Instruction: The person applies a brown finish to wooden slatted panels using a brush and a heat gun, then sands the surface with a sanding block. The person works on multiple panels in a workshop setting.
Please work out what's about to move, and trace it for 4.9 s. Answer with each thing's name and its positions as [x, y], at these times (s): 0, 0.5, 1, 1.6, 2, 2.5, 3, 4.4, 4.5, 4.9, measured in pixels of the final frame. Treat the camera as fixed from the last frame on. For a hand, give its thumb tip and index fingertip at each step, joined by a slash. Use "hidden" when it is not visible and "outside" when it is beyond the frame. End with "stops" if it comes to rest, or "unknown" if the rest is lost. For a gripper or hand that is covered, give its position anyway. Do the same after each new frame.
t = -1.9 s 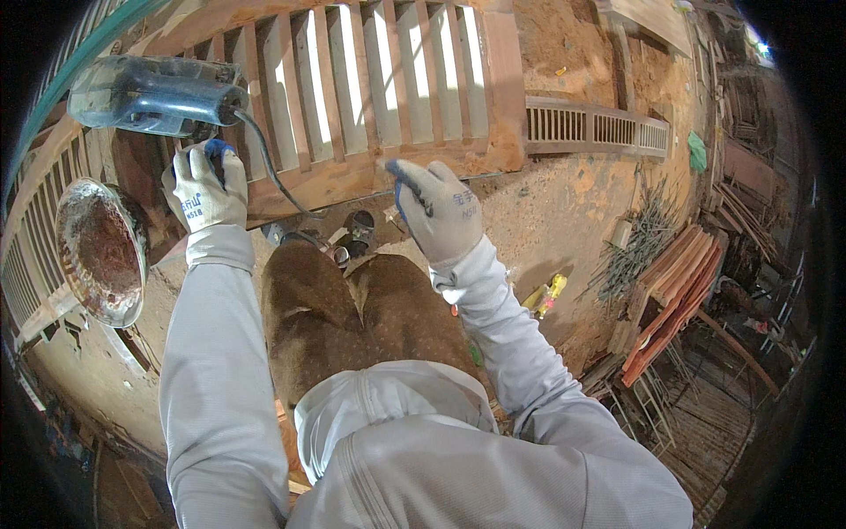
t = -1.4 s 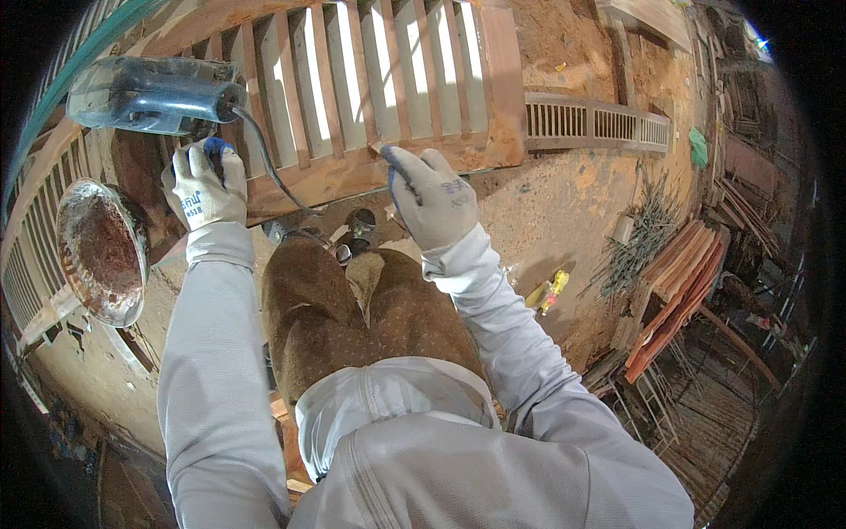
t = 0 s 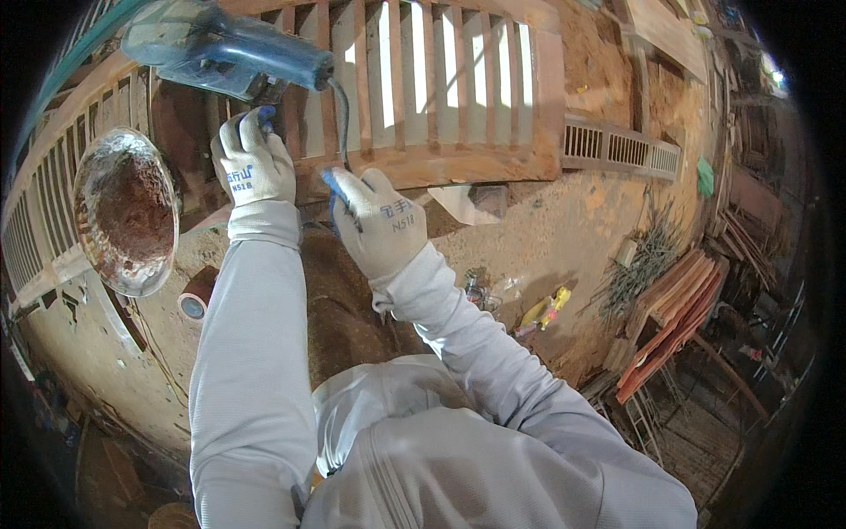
blue electric sander: [218, 53] [218, 53] [218, 53] [218, 53] [218, 53] [218, 53] [218, 53] [144, 255] [149, 263] [170, 280]
metal bowl of brown filler: [127, 213] [127, 213] [127, 213] [127, 213] [127, 213] [106, 296] [101, 326] [61, 231] stops
small metal putty knife: [325, 173] [338, 161] [337, 173] [342, 166] [341, 206] [331, 237] [253, 230] [480, 197] [477, 195] [417, 201]
left hand: [265, 136]/[262, 109] [259, 153]/[254, 120] [276, 231]/[264, 186] [276, 237]/[266, 189] [197, 279]/[206, 248] [148, 333]/[152, 317] [143, 351]/[148, 343] [163, 307]/[166, 300] [167, 316]/[170, 307] [186, 344]/[187, 335]
right hand: [341, 205]/[340, 178] [350, 196]/[350, 169] [350, 209]/[343, 179] [348, 201]/[349, 171] [362, 238]/[359, 213] [352, 263]/[346, 240] [278, 255]/[268, 231] [491, 224]/[487, 204] [487, 221]/[482, 201] [436, 232]/[435, 209]

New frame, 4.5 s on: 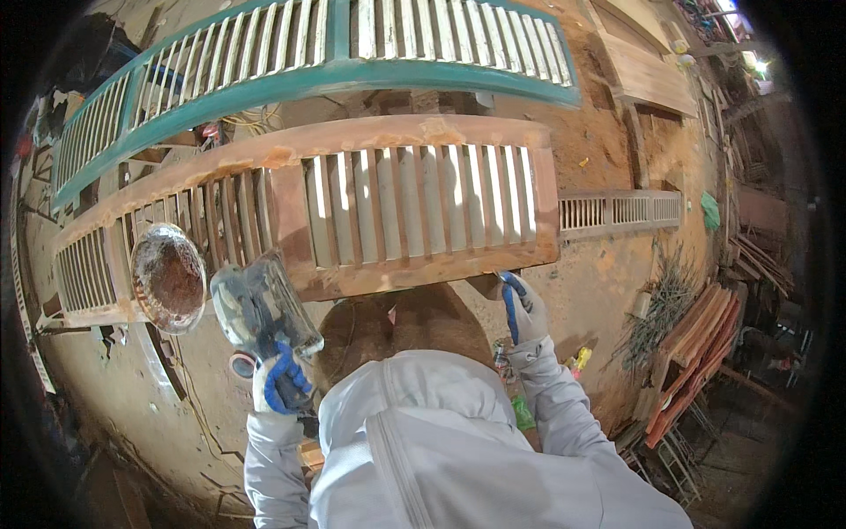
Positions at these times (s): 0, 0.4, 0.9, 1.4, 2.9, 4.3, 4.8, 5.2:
blue electric sander: [264, 315] [273, 330] [288, 332] [286, 355] [312, 416] [300, 414] hidden hidden
small metal putty knife: [498, 274] [459, 280] [467, 311] [465, 320] [448, 221] [410, 239] [186, 286] [199, 267]
left hand: [283, 353]/[283, 348] [288, 377]/[287, 372] [284, 387]/[287, 384] [285, 409]/[285, 403] [304, 401]/[303, 401] [312, 406]/[313, 410] unknown
right hand: [506, 291]/[502, 278] [472, 300]/[471, 285] [477, 329]/[474, 318] [470, 332]/[465, 321] [463, 224]/[449, 219] [428, 242]/[416, 237] [198, 284]/[193, 277] [203, 270]/[209, 258]

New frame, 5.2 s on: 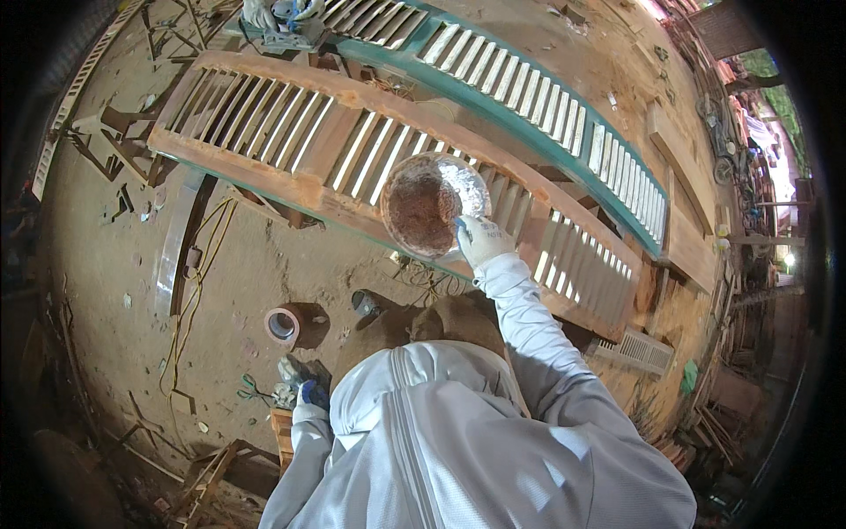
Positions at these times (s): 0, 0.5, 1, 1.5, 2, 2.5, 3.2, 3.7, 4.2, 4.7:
blue electric sander: hidden hidden hidden hidden hidden hidden [253, 378] [193, 309] [221, 284] [201, 286]
metal bowl of brown filler: [435, 206] [434, 206] [451, 208] [428, 209] [345, 221] [323, 241] [204, 252] [155, 226] [186, 208] [180, 208]
small metal putty knife: [449, 222] [443, 224] [473, 237] [450, 240] [379, 248] [362, 259] [253, 258] [187, 233] [213, 216] [201, 228]
right hand: [461, 227]/[462, 222] [453, 230]/[458, 227] [490, 225]/[498, 222] [468, 236]/[464, 240] [392, 234]/[387, 238] [370, 240]/[369, 248] [253, 244]/[260, 247] [189, 226]/[191, 228] [215, 210]/[216, 215] [229, 249]/[228, 255]

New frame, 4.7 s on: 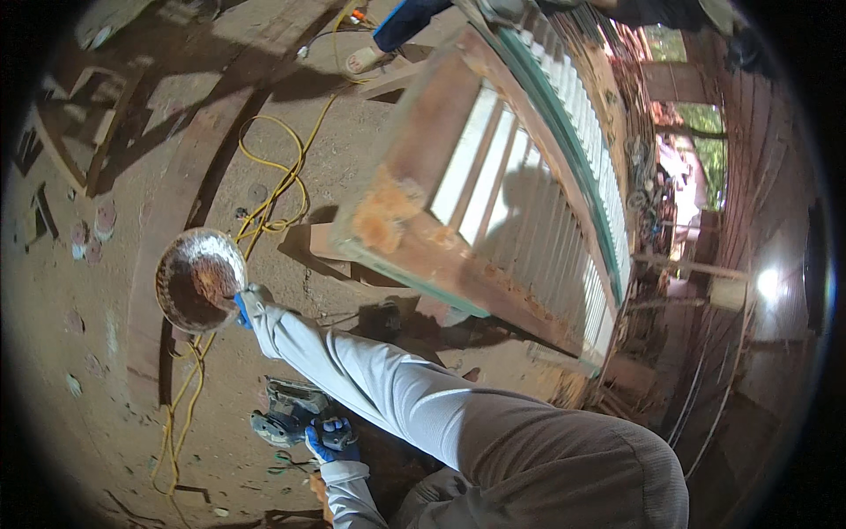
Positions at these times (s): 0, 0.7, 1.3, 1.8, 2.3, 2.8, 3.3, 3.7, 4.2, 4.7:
blue electric sander: [296, 417] [304, 406] [297, 403] [302, 399] [351, 406] [508, 432] [596, 375] [584, 373] [575, 382] [598, 342]
metal bowl of brown filler: [201, 280] [236, 293] [176, 259] [155, 276] stops
left hand: [304, 427]/[316, 420] [312, 415]/[324, 410] [318, 416]/[322, 407] [322, 402]/[327, 400] [410, 415]/[392, 399] [563, 498]/[556, 485] [631, 420]/[637, 403] [621, 416]/[629, 400] [608, 447]/[616, 430] [613, 417]/[621, 398]
right hand: [294, 340]/[294, 348] [298, 335]/[299, 344] [201, 250]/[203, 257] [269, 331]/[269, 333] [379, 438]/[356, 383] [535, 446]/[522, 393] [587, 404]/[588, 361] [579, 405]/[581, 362] [557, 424]/[557, 389] [563, 369]/[569, 344]

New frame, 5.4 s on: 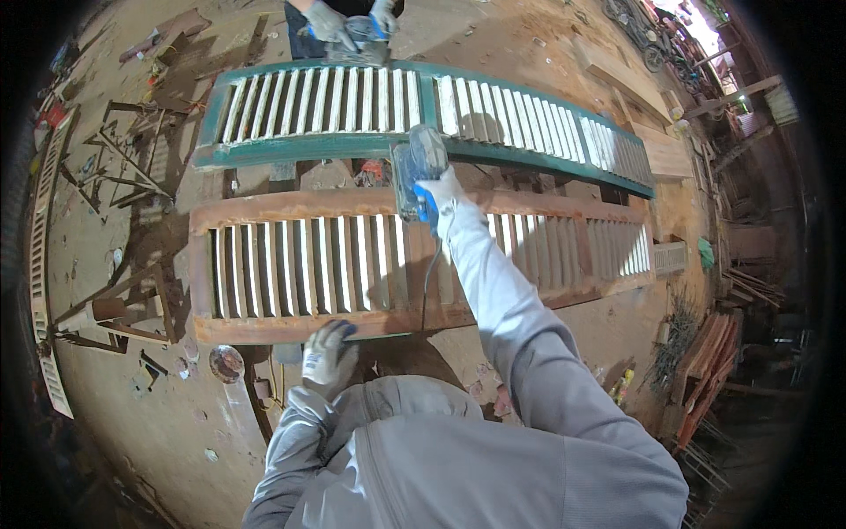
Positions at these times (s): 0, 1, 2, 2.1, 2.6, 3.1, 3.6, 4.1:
blue electric sander: [419, 172] [423, 231] [444, 291] [438, 271] [428, 244] [418, 218] [427, 256] [436, 305]
left hand: [355, 349]/[350, 325] [294, 320]/[244, 325] [297, 321]/[245, 328] unknown
right hand: [423, 184]/[433, 170] [418, 248]/[432, 220] [440, 316]/[451, 285] [437, 303]/[446, 272] [431, 265]/[442, 236] [418, 250]/[432, 224] [423, 282]/[438, 253] [434, 332]/[455, 299]

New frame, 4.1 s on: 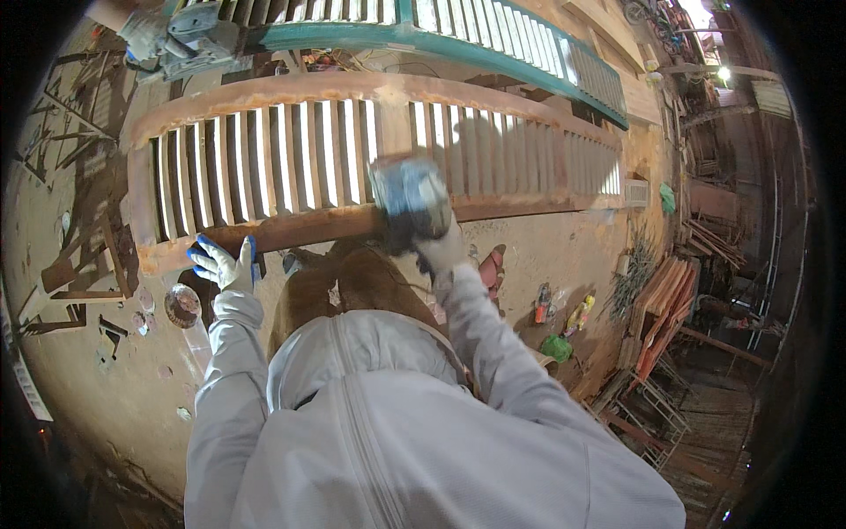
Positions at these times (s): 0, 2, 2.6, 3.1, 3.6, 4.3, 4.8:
blue electric sander: [410, 201] [429, 234] [427, 221] [407, 220] [401, 209] [432, 215] [433, 225]
left hand: [248, 238]/[195, 237] [492, 244]/[481, 225] [496, 224]/[483, 209] [486, 221]/[471, 210] [482, 207]/[471, 191] [500, 218]/[489, 200] [505, 224]/[493, 206]
right hand: [409, 232]/[432, 195] [460, 271]/[453, 258] [463, 255]/[456, 243] [452, 245]/[449, 230] [453, 235]/[451, 222] [471, 245]/[466, 223] [472, 247]/[465, 221]

